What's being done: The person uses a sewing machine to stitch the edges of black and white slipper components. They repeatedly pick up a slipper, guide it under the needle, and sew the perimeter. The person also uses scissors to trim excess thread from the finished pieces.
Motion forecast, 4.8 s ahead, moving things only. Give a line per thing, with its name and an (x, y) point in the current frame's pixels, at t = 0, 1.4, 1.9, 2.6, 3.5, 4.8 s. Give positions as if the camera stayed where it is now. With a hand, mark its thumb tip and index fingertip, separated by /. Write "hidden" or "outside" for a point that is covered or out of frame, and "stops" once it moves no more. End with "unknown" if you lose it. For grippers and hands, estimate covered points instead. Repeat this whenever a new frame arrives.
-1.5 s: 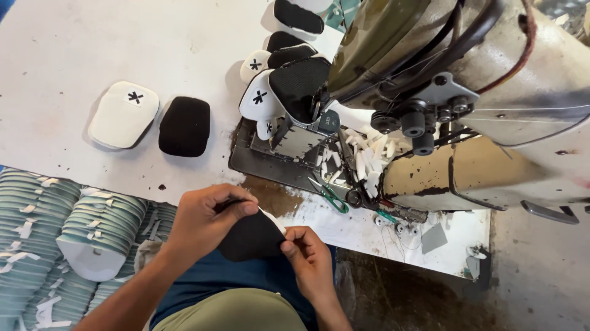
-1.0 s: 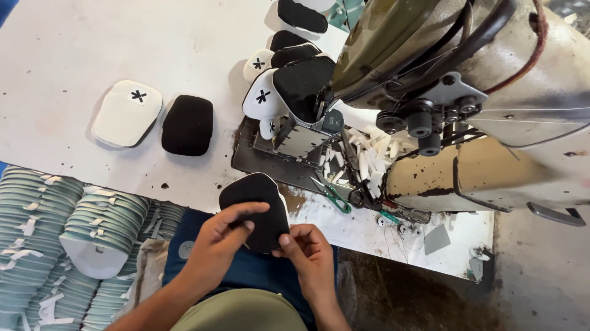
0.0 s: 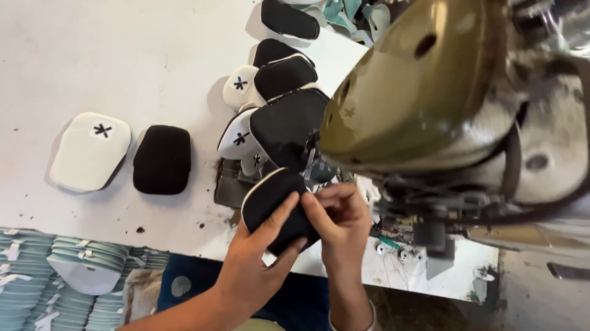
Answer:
black and white slipper piece: (277, 210) (276, 131) (260, 138) (265, 165) (279, 116) (283, 111)
black and white slipper piece: (162, 160) (162, 160) (162, 160) (162, 160) (162, 160) (249, 241)
left hand: (304, 247)/(298, 201) (276, 155)/(298, 114) (251, 157)/(245, 128) (276, 203)/(273, 175) (285, 145)/(290, 118) (209, 266)/(208, 227)
right hand: (310, 199)/(322, 196) (305, 162)/(322, 186) (304, 169)/(327, 188) (312, 167)/(328, 188) (526, 236)/(544, 250) (274, 285)/(284, 261)

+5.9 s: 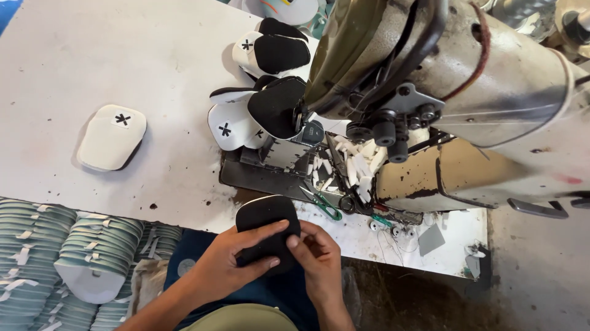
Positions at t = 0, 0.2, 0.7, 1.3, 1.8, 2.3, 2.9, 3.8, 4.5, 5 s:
black and white slipper piece: (268, 230) (272, 208) (272, 156) (269, 134) (275, 103) (257, 127) (264, 148) (271, 104) (274, 113) (274, 113)
black and white slipper piece with star logo: (112, 137) (112, 137) (112, 137) (112, 137) (112, 137) (112, 137) (112, 137) (112, 137) (111, 164) (268, 224)
left hand: (274, 264)/(285, 223) (281, 241)/(290, 199) (287, 181)/(285, 136) (271, 155)/(283, 115) (271, 130)/(295, 80) (265, 143)/(253, 111) (273, 175)/(271, 152) (279, 124)/(282, 97) (120, 175)/(71, 152) (269, 280)/(277, 268)
right hand: (292, 240)/(293, 222) (302, 207)/(298, 199) (304, 153)/(317, 165) (289, 163)/(303, 167) (290, 138)/(308, 156) (294, 146)/(315, 159) (291, 153)/(314, 163) (471, 193)/(496, 207) (322, 215)/(331, 201) (288, 235)/(275, 230)

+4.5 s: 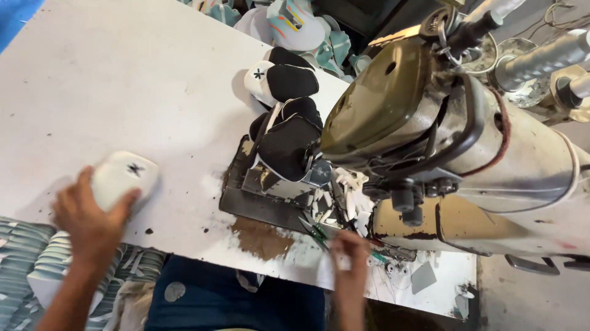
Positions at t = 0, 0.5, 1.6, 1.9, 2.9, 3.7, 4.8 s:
black and white slipper piece with star logo: (124, 182) (277, 257) (261, 260) (240, 242) (270, 274) (263, 266) (257, 273)
left hand: (134, 195)/(89, 170) (280, 315)/(290, 305) (258, 289)/(267, 257) (251, 279)/(262, 261) (270, 297)/(279, 263) (258, 287)/(270, 262) (271, 296)/(275, 272)
right hand: (330, 248)/(339, 235) (297, 267)/(282, 260) (278, 297)/(278, 291) (312, 315)/(314, 329) (324, 244)/(319, 241) (292, 286)/(291, 270) (279, 300)/(280, 289)

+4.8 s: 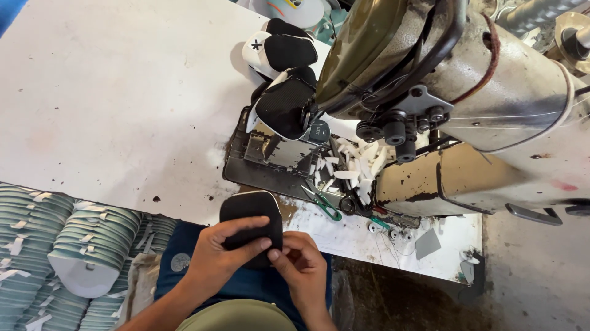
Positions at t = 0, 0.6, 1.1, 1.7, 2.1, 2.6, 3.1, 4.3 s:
black and white slipper piece with star logo: (251, 228) (261, 234) (272, 212) (286, 119) (285, 112) (283, 94) (284, 77) (292, 66)
left hand: (264, 247)/(267, 225) (272, 254)/(276, 224) (281, 242)/(288, 207) (298, 165)/(291, 121) (292, 159)/(293, 118) (282, 137)/(293, 99) (286, 122)/(299, 86) (318, 123)/(315, 102)
right hand: (273, 254)/(275, 244) (286, 240)/(285, 233) (300, 214)/(295, 211) (308, 145)/(322, 155) (299, 156)/(315, 161) (293, 151)/(307, 157) (297, 136)/(312, 151) (315, 203)/(329, 184)

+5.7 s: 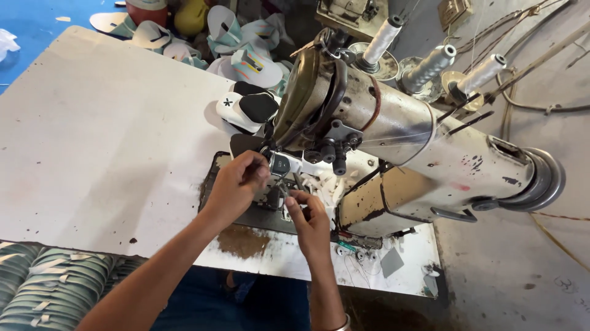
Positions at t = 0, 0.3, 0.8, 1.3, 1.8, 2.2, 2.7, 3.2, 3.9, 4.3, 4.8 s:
green thread scissors: (289, 197) (287, 209) (293, 218) (284, 274) (278, 260) (272, 246) (287, 228) (292, 232) stops
left hand: (265, 169)/(263, 170) (272, 179)/(271, 177) (255, 241)/(253, 241) (256, 226)/(252, 204) (255, 227)/(260, 225) (254, 231)/(258, 226) (248, 225)/(253, 227) (257, 191)/(258, 184) (264, 159)/(259, 141) stops
right hand: (288, 199)/(290, 195) (282, 208)/(281, 204) (274, 214)/(271, 208) (272, 274)/(265, 272) (316, 256)/(302, 250) (258, 243)/(265, 232) (279, 231)/(286, 212) (290, 190)/(287, 188) (279, 162)/(279, 159) stops

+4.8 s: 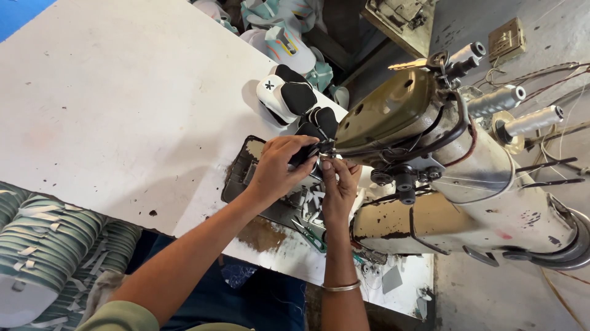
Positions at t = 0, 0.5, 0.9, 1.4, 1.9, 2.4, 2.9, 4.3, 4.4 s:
black and white slipper piece with star logo: (299, 154) (299, 154) (300, 154) (300, 154) (304, 145) (300, 143) (303, 141) (302, 155) (304, 151)
left hand: (314, 161)/(314, 141) (314, 160)/(314, 140) (315, 161)/(314, 141) (315, 160)/(315, 140) (317, 164)/(323, 153) (299, 186)/(301, 185) (308, 167)/(318, 149) (305, 175)/(312, 146) (308, 169)/(316, 143)
right hand: (325, 165)/(324, 160) (323, 164)/(322, 160) (323, 163)/(323, 159) (323, 163)/(323, 159) (323, 164)/(325, 156) (313, 183)/(312, 181) (371, 198)/(367, 193) (312, 184)/(304, 184) (310, 182)/(302, 183)

